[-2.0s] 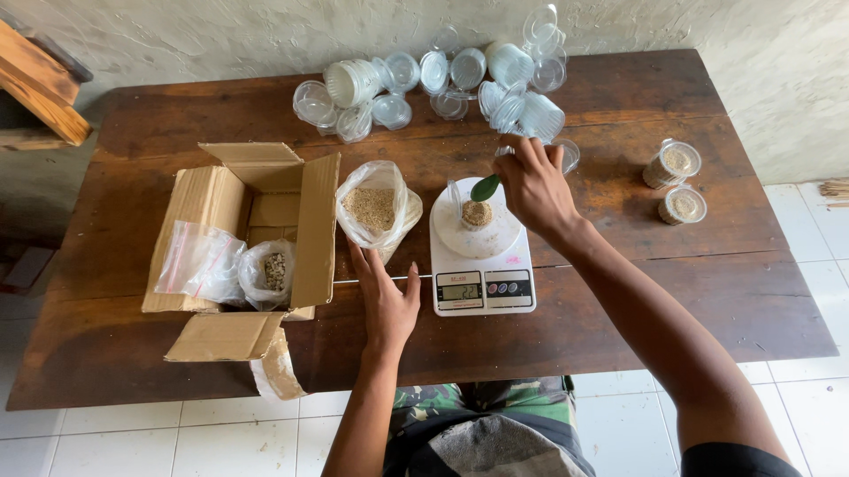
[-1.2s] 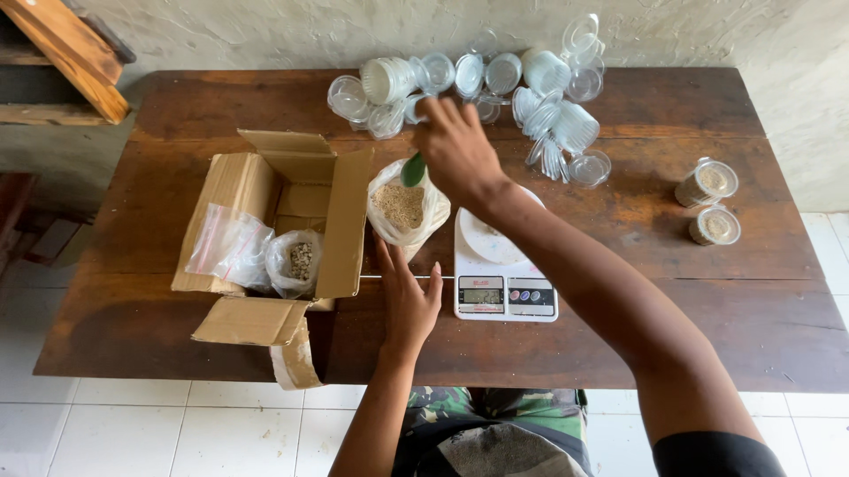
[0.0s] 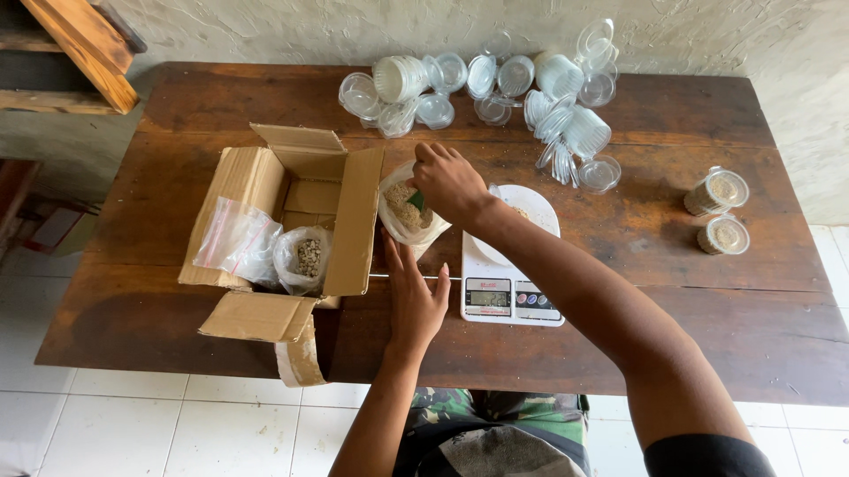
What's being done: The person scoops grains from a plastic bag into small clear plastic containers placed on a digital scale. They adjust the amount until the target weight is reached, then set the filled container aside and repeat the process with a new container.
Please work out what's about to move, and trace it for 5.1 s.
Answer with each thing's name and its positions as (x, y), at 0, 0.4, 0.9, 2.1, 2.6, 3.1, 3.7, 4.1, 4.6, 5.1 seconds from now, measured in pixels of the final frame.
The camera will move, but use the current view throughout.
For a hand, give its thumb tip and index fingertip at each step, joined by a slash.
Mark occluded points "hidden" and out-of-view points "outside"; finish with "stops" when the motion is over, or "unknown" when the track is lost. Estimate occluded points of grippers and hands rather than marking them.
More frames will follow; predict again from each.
green plastic spoon: (418, 199) (422, 185) (429, 172) (548, 153) (534, 204) (529, 210) (537, 201) (541, 194) (547, 168) (461, 145)
right hand: (412, 186)/(423, 180) (420, 165)/(432, 166) (432, 150)/(445, 158) (559, 122)/(567, 144) (544, 186)/(547, 193) (530, 196)/(545, 201) (535, 185)/(552, 193) (543, 178)/(556, 189) (557, 147)/(571, 162) (466, 123)/(476, 116)

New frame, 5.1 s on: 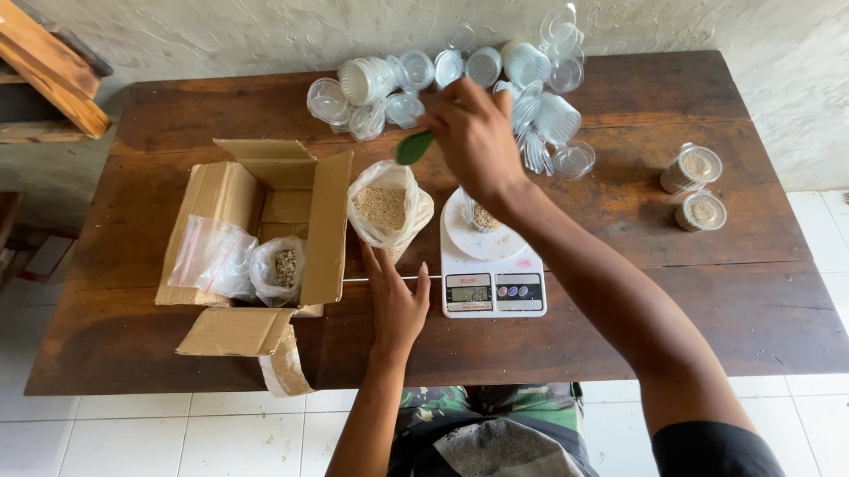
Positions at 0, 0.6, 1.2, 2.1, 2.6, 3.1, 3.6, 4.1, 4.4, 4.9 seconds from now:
green plastic spoon: (419, 143) (377, 206) (369, 194) (388, 188) (390, 170) (419, 159) (491, 139) (510, 190) (505, 204) (502, 199)
right hand: (422, 121)/(431, 113) (391, 182)/(392, 189) (388, 179)/(388, 190) (396, 179)/(406, 179) (402, 156)/(416, 161) (434, 145)/(445, 153) (507, 123)/(519, 135) (526, 176)/(531, 184) (515, 192)/(523, 197) (507, 186)/(518, 187)

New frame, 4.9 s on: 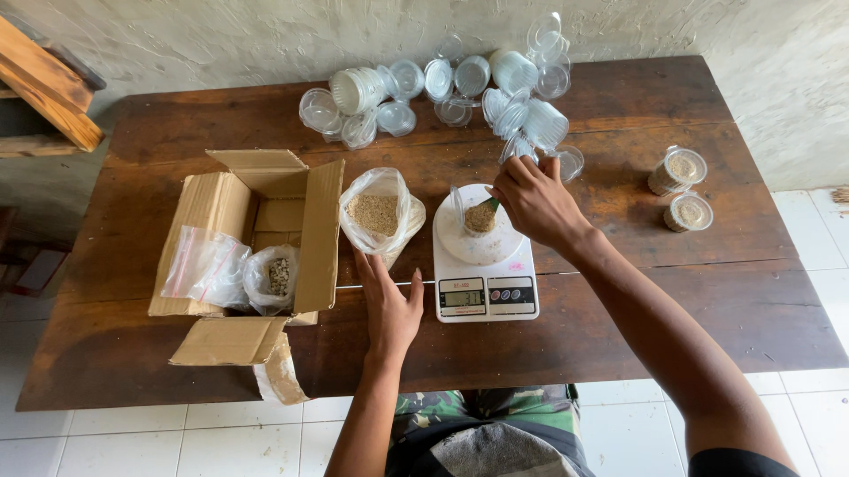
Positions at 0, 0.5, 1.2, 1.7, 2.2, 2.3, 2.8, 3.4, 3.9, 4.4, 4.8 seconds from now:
green plastic spoon: (491, 204) (489, 198) (491, 187) (489, 199) (489, 210) (489, 207) (493, 192) (470, 156) (375, 207) (367, 211) (380, 208)
right hand: (494, 191)/(506, 193) (494, 182)/(507, 186) (498, 169)/(512, 177) (496, 181)/(510, 192) (495, 195)/(511, 206) (495, 192)/(511, 203) (502, 174)/(514, 189) (483, 140)/(492, 148) (378, 185)/(381, 182) (374, 195)/(379, 199) (379, 196)/(393, 196)

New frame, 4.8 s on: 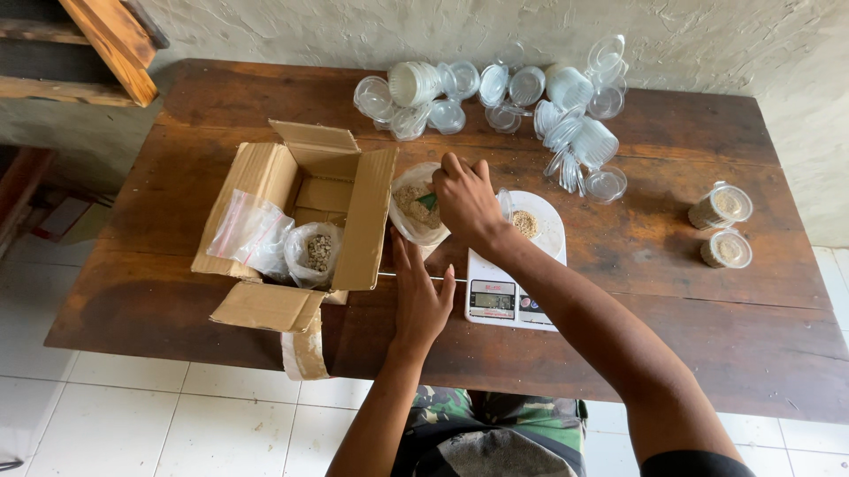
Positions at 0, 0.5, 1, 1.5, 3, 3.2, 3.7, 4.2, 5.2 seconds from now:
green plastic spoon: (428, 200) (431, 191) (435, 180) (490, 141) (537, 213) (536, 212) (542, 207) stops
right hand: (430, 188)/(443, 190) (435, 176)/(449, 183) (447, 161)/(458, 175) (513, 125)/(517, 140) (543, 201)/(556, 206) (541, 200)/(553, 207) (553, 194)/(565, 202) (555, 195)/(566, 203) (559, 195)/(570, 206)

